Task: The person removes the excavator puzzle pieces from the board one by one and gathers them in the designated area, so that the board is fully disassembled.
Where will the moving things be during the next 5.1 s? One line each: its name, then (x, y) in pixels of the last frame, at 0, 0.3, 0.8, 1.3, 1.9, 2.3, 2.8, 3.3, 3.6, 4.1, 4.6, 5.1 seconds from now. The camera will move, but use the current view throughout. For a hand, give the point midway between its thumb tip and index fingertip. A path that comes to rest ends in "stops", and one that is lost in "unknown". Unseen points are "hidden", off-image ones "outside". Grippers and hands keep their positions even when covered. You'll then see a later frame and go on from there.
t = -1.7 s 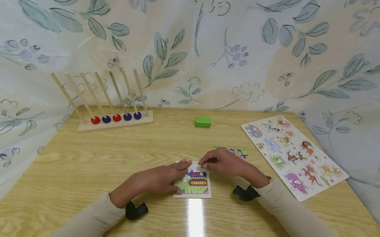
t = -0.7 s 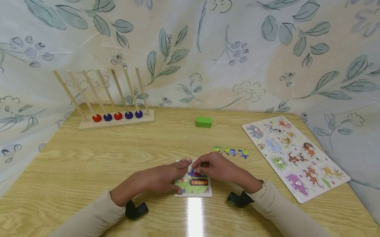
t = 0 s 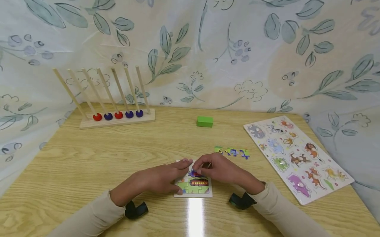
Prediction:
jigsaw piece with blue excavator body and track front: (193, 178) (193, 177) (192, 176) (194, 173) (211, 164) (221, 161) (226, 161) (229, 161) (231, 162) stops
right hand: (197, 172) (194, 169) (194, 172) (195, 167) (213, 158) (223, 156) (228, 157) (232, 156) (233, 157) (234, 157) (235, 153) (226, 159)

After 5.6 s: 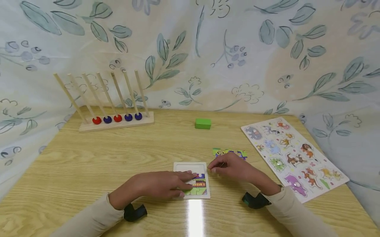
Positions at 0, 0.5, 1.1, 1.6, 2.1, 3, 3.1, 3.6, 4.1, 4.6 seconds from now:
jigsaw piece with red and blue excavator rear: (200, 178) (200, 178) (200, 177) (199, 178) (199, 178) (199, 179) (199, 179) (200, 178) (212, 174) (223, 170)
right hand: (213, 171) (206, 173) (202, 175) (201, 173) (199, 172) (198, 179) (198, 178) (201, 176) (213, 172) (225, 168)

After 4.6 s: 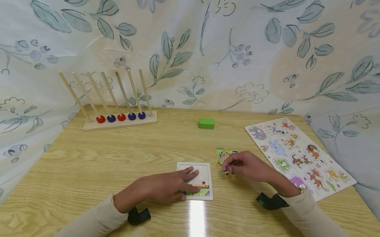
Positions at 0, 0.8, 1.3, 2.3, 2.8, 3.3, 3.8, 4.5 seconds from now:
jigsaw piece with red and blue excavator rear: (227, 170) (239, 165) (247, 163) stops
left hand: (194, 195) (194, 195) (194, 195) (194, 195) (193, 194) (188, 185) stops
right hand: (229, 169) (242, 163) (248, 161) (248, 159) (240, 161) (227, 167) (219, 172) (201, 179)

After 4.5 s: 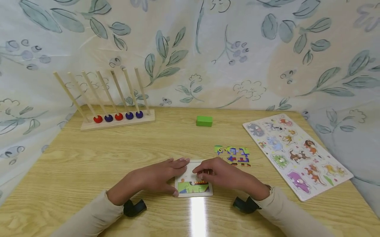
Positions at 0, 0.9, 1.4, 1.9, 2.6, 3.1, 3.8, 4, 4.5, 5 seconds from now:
green jigsaw piece with blue corner: (183, 188) (183, 188) (184, 187) (184, 188) (187, 187) (202, 182) (221, 176) stops
right hand: (198, 176) (189, 184) (188, 185) (187, 183) (188, 181) (205, 174) (222, 171) stops

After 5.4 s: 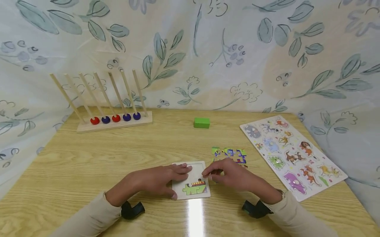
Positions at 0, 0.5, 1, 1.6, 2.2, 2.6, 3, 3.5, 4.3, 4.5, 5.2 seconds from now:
green jigsaw piece with side tabs: (191, 190) (191, 190) (191, 189) (190, 190) (190, 190) (194, 176) (212, 171) (227, 175) (232, 179) (232, 181) hidden
right hand: (208, 178) (197, 184) (197, 184) (196, 185) (192, 186) (197, 173) (214, 167) (229, 171) (234, 171) (226, 172) (207, 179)

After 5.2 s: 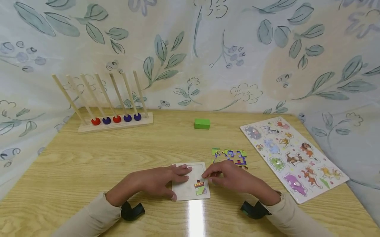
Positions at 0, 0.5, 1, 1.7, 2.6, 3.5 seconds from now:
green jigsaw piece with orange track and purple corner: (200, 188) (200, 187) (200, 188) (199, 188) (197, 190) (212, 183)
right hand: (207, 180) (203, 181) (202, 182) (201, 182) (198, 188) (212, 177)

